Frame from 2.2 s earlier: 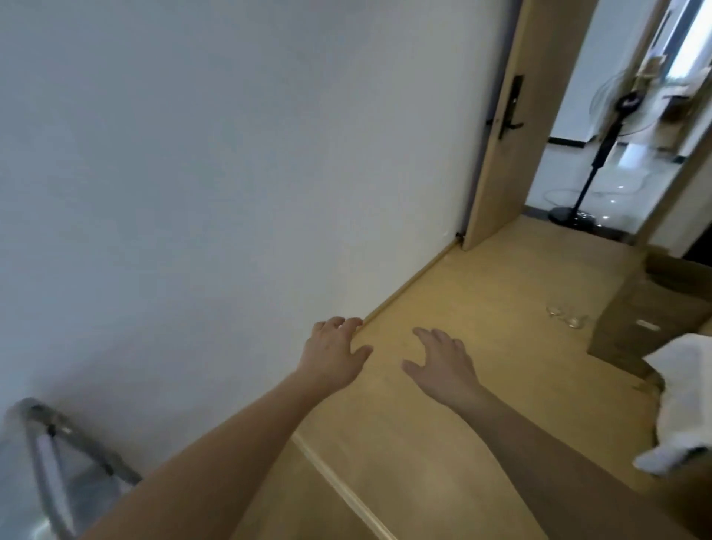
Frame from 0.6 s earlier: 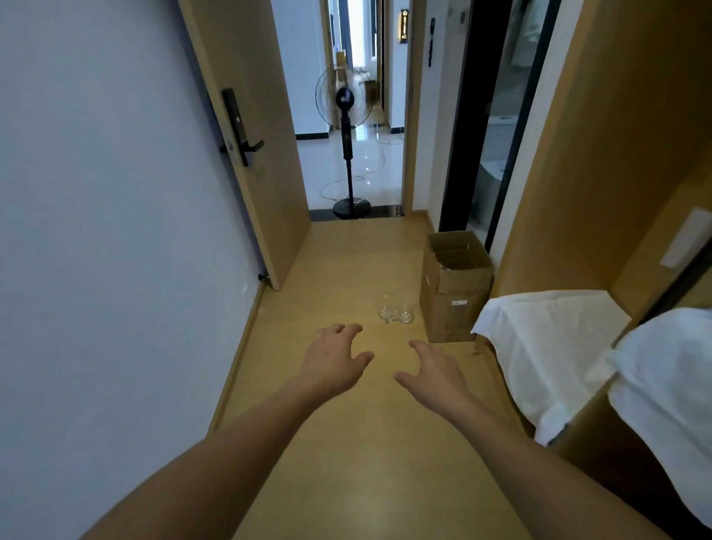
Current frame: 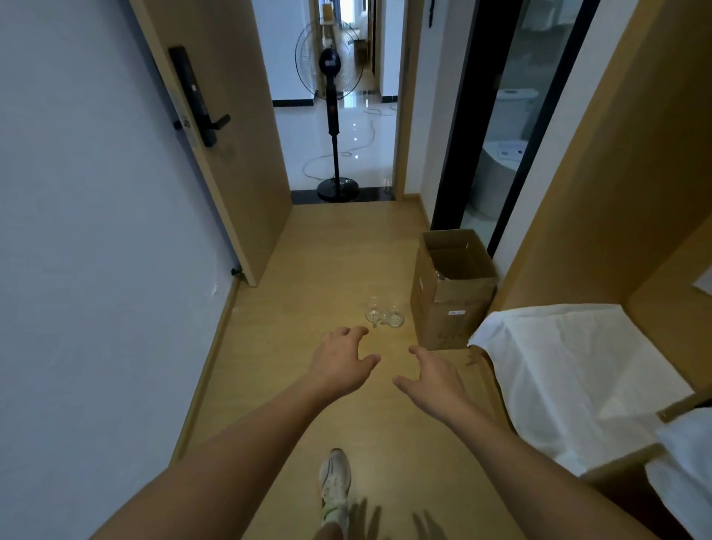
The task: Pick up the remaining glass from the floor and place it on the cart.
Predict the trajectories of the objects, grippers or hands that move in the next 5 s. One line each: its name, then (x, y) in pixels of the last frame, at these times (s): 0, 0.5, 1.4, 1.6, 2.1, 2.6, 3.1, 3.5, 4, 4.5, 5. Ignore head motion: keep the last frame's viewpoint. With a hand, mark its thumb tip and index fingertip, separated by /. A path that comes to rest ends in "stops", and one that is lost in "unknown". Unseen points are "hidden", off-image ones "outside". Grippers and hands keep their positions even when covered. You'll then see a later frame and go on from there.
clear dimpled glass mug: (375, 312) (375, 312) (375, 312) (375, 312) (375, 312) (373, 312) (368, 301) (359, 235) (318, 117) (255, 75) (187, 121)
clear dimpled glass mug: (395, 315) (395, 315) (395, 315) (395, 315) (395, 315) (398, 315) (396, 308) (385, 244) (348, 119) (297, 67) (241, 90)
left hand: (379, 352)/(364, 327) (357, 267)/(350, 257) (383, 239)/(374, 242) (378, 244)/(369, 249) (370, 287)/(365, 291) (379, 316)/(378, 314) (371, 301)/(373, 301) (362, 229)/(364, 231) (317, 108)/(316, 113) (259, 67)/(266, 71) (201, 112)/(215, 114)
right hand: (390, 373)/(409, 345) (371, 285)/(388, 276) (395, 247)/(402, 249) (392, 251)/(400, 256) (381, 292)/(382, 296) (380, 309)/(379, 315) (387, 308)/(386, 306) (382, 240)/(378, 242) (347, 115)/(346, 119) (303, 66)/(305, 75) (241, 98)/(253, 103)

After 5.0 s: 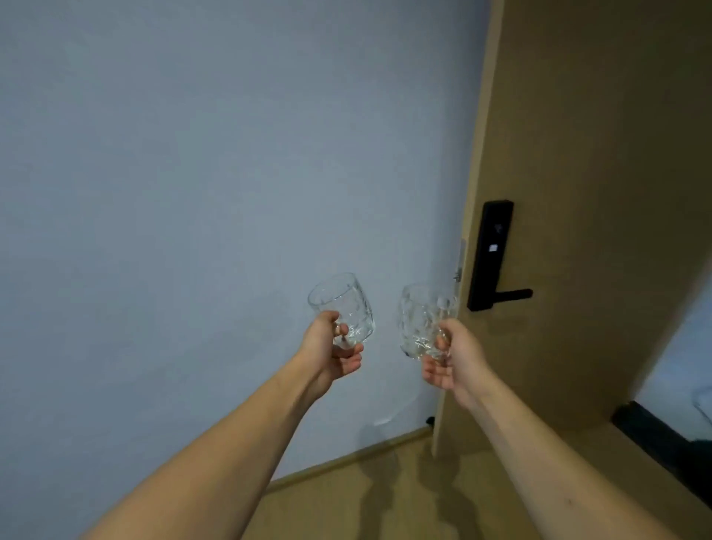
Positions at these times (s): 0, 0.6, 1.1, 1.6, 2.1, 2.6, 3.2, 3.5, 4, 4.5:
clear dimpled glass mug: (343, 310) outside hidden hidden hidden hidden hidden hidden hidden hidden
clear dimpled glass mug: (427, 321) outside outside hidden hidden hidden hidden hidden hidden hidden
left hand: (339, 318)/(344, 334) outside outside unknown
right hand: (438, 324)/(442, 346) (30, 431)/(27, 463) outside outside unknown

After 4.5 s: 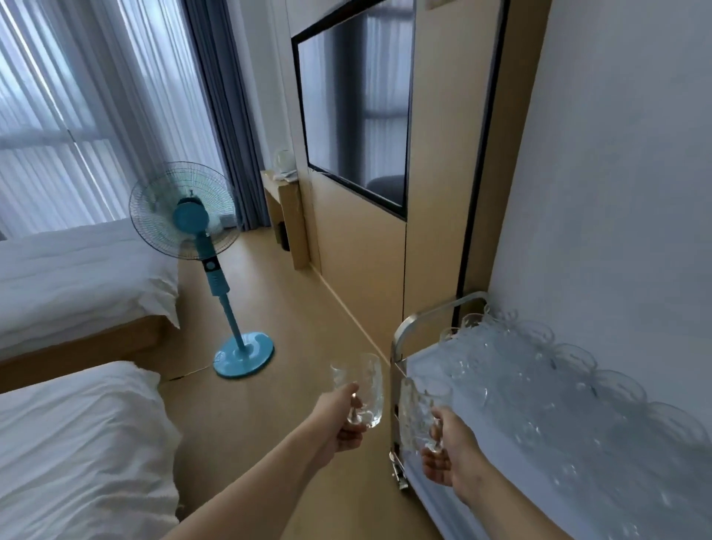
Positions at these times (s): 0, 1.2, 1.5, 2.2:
clear dimpled glass mug: (358, 389) (427, 354) stops
clear dimpled glass mug: (423, 412) (460, 383) stops
left hand: (356, 387)/(361, 408) (423, 369)/(428, 383) (428, 377)/(435, 387) (433, 380)/(435, 385)
right hand: (433, 413)/(434, 435) (460, 407)/(455, 414) (464, 406)/(452, 410) (468, 398)/(463, 408)

